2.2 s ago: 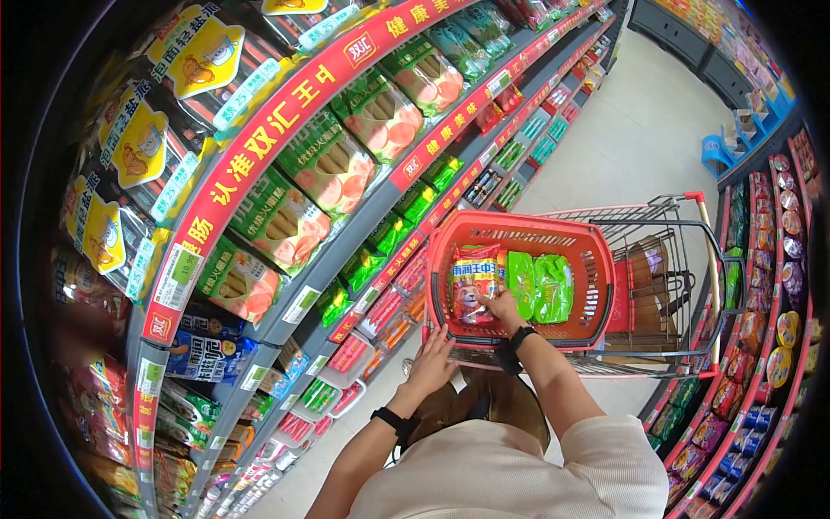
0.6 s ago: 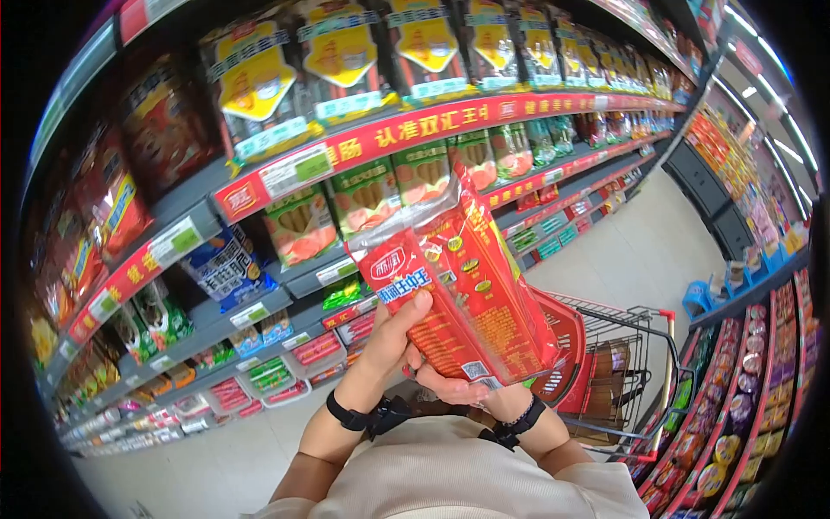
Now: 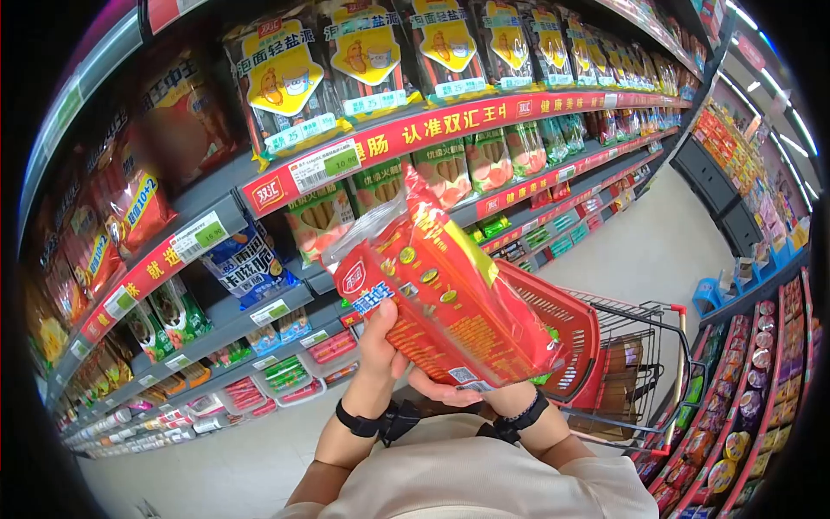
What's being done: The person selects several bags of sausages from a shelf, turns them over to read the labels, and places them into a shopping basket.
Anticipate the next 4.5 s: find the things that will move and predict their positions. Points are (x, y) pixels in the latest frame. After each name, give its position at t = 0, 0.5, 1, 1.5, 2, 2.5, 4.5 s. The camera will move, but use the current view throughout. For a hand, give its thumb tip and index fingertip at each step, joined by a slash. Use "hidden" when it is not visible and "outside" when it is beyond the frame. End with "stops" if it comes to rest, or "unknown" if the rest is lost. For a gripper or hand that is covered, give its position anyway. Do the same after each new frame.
red sausage bag with lion mascot and yellow band: (447, 293) (435, 319) (426, 284) (208, 155) (178, 119) (179, 132) (187, 129)
left hand: (379, 296)/(404, 270) (341, 325)/(380, 282) (321, 308)/(368, 248) (240, 301)/(164, 211) (170, 196)/(150, 160) (175, 205)/(155, 157) (181, 249)/(158, 218)
right hand: (464, 296)/(398, 372) (442, 330)/(425, 391) (459, 295)/(405, 318) (243, 163)/(258, 133) (187, 121)/(209, 106) (178, 162)/(219, 93) (488, 346)/(480, 343)

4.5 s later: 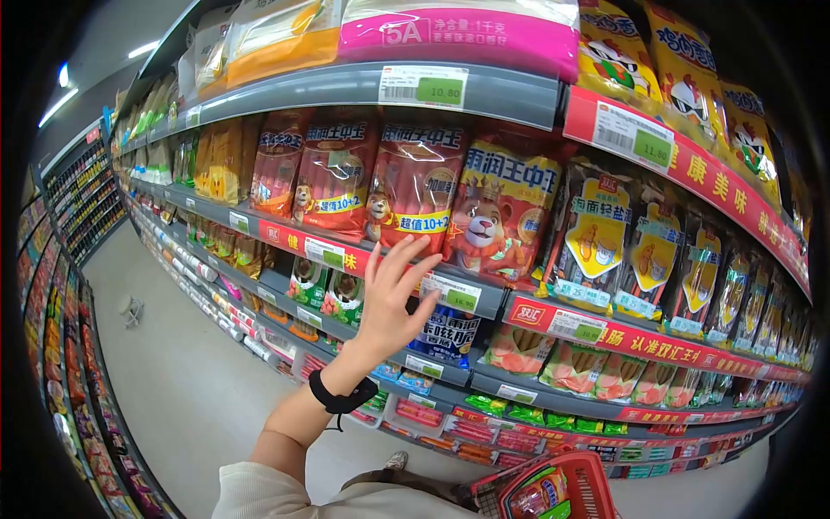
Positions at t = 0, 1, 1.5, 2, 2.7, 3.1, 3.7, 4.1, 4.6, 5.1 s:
orange Wang Run sausage bag: (538, 497) (538, 497) (576, 503) (628, 478) (594, 457) (538, 462) (431, 391) (385, 379) (341, 351) (306, 285)
left hand: (433, 292)/(437, 256) (439, 298)/(436, 259) (479, 343)/(476, 309) (622, 487)/(635, 458) (586, 446)/(593, 439) (520, 475)/(532, 430) (265, 199)/(244, 167) (264, 166)/(266, 149) (291, 157)/(281, 135) (268, 144)/(271, 133)
right hand: (520, 511)/(517, 504) (526, 505)/(529, 495) outside/(575, 517) outside/(603, 513) outside (525, 513)/(549, 480) (434, 423)/(446, 384) (388, 409)/(398, 377) (338, 377)/(369, 349) (294, 310)/(327, 289)

